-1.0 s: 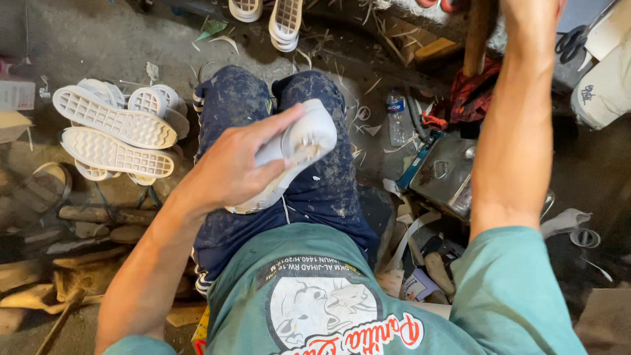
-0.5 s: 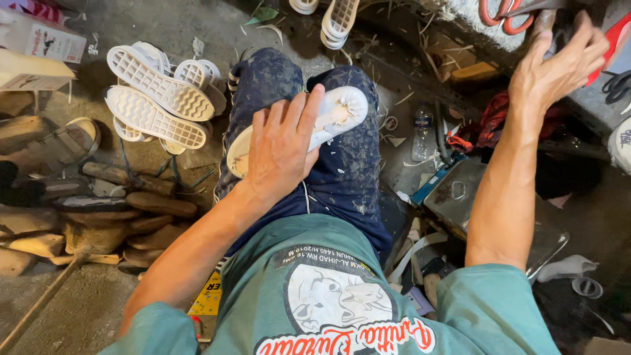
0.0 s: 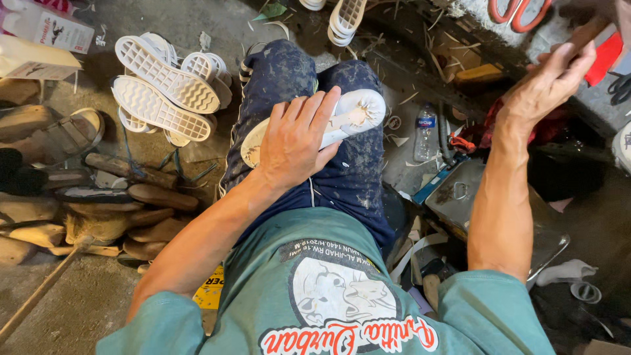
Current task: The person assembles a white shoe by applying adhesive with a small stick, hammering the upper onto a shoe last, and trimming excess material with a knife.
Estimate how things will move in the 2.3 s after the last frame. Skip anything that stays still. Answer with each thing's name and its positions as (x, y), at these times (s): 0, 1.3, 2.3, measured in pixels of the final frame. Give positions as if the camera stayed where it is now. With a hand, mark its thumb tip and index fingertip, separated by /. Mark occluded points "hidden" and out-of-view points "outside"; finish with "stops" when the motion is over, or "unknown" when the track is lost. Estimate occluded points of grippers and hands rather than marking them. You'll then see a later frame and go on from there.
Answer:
hammer with wooden handle: (582, 39) (478, 141) outside
right hand: (570, 49)/(590, 35) (451, 141)/(444, 133) (514, 3)/outside

